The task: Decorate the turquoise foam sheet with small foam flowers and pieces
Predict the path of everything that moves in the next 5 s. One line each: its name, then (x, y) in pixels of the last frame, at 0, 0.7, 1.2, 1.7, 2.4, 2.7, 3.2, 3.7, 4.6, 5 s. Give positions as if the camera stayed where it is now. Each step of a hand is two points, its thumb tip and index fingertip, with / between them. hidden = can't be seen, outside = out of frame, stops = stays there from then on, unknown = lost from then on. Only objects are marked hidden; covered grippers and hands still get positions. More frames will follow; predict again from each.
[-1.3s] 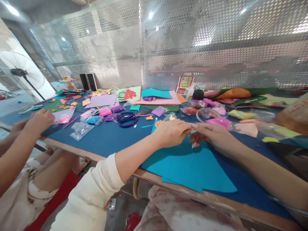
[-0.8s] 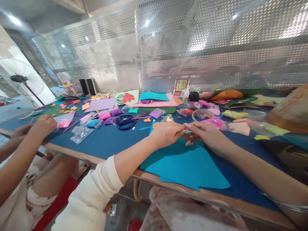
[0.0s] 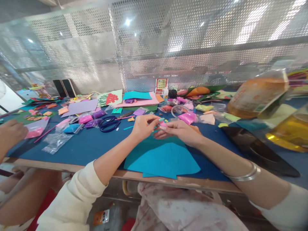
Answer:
left hand: (160, 120)/(162, 120) (158, 118)/(159, 119) (165, 124)/(163, 127) (160, 118)/(160, 120) (162, 127)/(163, 123) (163, 126)/(160, 126) (163, 127)/(163, 125) (159, 123)/(158, 125) (154, 121)/(155, 121) (156, 122)/(154, 122)
right hand: (160, 130)/(156, 132) (160, 129)/(155, 133) (161, 131)/(155, 135) (160, 130)/(153, 128) (163, 121)/(159, 127) (162, 119)/(159, 129) (160, 125)/(159, 130) (163, 123)/(164, 129) (162, 126)/(159, 128) (167, 122)/(167, 128)

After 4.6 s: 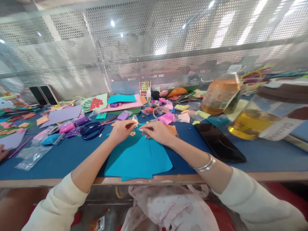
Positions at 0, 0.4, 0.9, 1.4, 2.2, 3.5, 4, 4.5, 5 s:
pink clay lump: (141, 130) (145, 125) (147, 132) (150, 133) hidden hidden hidden (154, 126) (152, 132)
left hand: (135, 125)/(137, 124) (136, 126)/(135, 126) (138, 126)/(139, 124) (137, 125)/(139, 124) (139, 148)/(142, 144) (138, 154)/(144, 141) (141, 143)/(146, 135) (136, 131)/(140, 127) (135, 140)/(141, 131)
right hand: (141, 129)/(139, 131) (146, 125)/(146, 130) (141, 134)/(148, 137) (142, 136)/(151, 140) (141, 151)/(144, 135) (149, 159)/(143, 130) (149, 152)/(145, 133) (150, 133)/(151, 129) (144, 147)/(153, 135)

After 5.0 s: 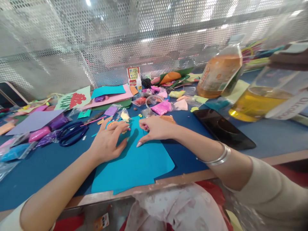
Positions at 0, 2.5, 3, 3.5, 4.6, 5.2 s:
pink clay lump: (146, 128) (135, 124) (135, 123) (135, 122) hidden hidden
small pink clay petal: hidden hidden hidden hidden (121, 108) (126, 114)
right hand: (137, 147)/(147, 130) (136, 125)/(147, 132) (133, 116)/(130, 113) (133, 121)/(139, 131) (141, 108)/(146, 114) (137, 115)/(138, 115)

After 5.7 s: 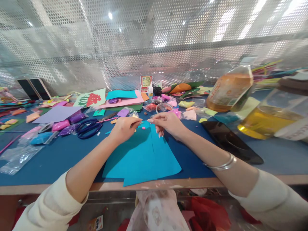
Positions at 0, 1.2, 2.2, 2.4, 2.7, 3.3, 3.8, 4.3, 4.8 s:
small pink clay petal: (141, 120) (139, 121) (141, 127) (141, 126) (141, 127) stops
left hand: (140, 123)/(142, 121) (138, 123)/(139, 123) (140, 127)/(141, 126) (140, 127)/(143, 126) (144, 130)/(144, 130) (134, 137)/(141, 129) (137, 138)/(142, 131) (143, 142)/(146, 128) (145, 144)/(148, 126)
right hand: (148, 121)/(151, 124) (148, 124)/(149, 124) (149, 124)/(146, 120) (150, 122)/(147, 120) (150, 122)/(147, 122) (150, 123)/(148, 124) (152, 128)/(148, 128) stops

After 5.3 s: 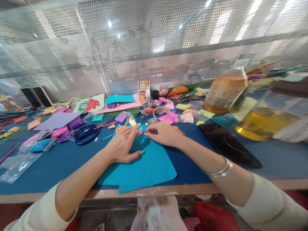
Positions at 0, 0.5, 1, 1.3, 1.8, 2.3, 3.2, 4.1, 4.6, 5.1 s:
pink clay lump: hidden hidden (141, 130) (142, 133) (146, 125) hidden hidden hidden hidden hidden
left hand: (140, 151)/(142, 131) (140, 144)/(141, 126) (143, 135)/(144, 131) (142, 136)/(144, 135) (134, 129)/(135, 128) (137, 132)/(135, 130) (136, 133)/(136, 132) stops
right hand: (147, 133)/(144, 134) (146, 128)/(143, 129) (138, 130)/(139, 135) (139, 134)/(139, 140) (145, 123)/(145, 128) (142, 129)/(148, 131) (142, 129)/(147, 132) (143, 129)/(144, 129) (143, 133)/(148, 130) (143, 129)/(144, 128)

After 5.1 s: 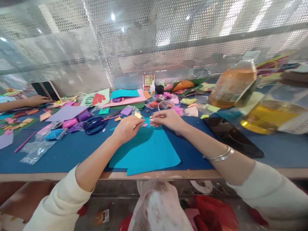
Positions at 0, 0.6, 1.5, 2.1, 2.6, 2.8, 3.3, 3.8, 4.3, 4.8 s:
left hand: (143, 123)/(144, 123) (143, 126)/(143, 125) (145, 136)/(149, 125) (144, 137)/(148, 129) (144, 137)/(150, 124) (145, 138)/(150, 126) (147, 139)/(152, 126) (145, 134)/(150, 123) (149, 125)/(148, 124) (149, 125)/(151, 125)
right hand: (149, 120)/(150, 119) (151, 118)/(150, 119) (154, 117)/(151, 117) (156, 121)/(151, 119) (156, 120)/(151, 120) (155, 120)/(150, 120) (155, 121)/(151, 121) (156, 121)/(151, 120) (144, 122)/(148, 127) (148, 121)/(149, 128)

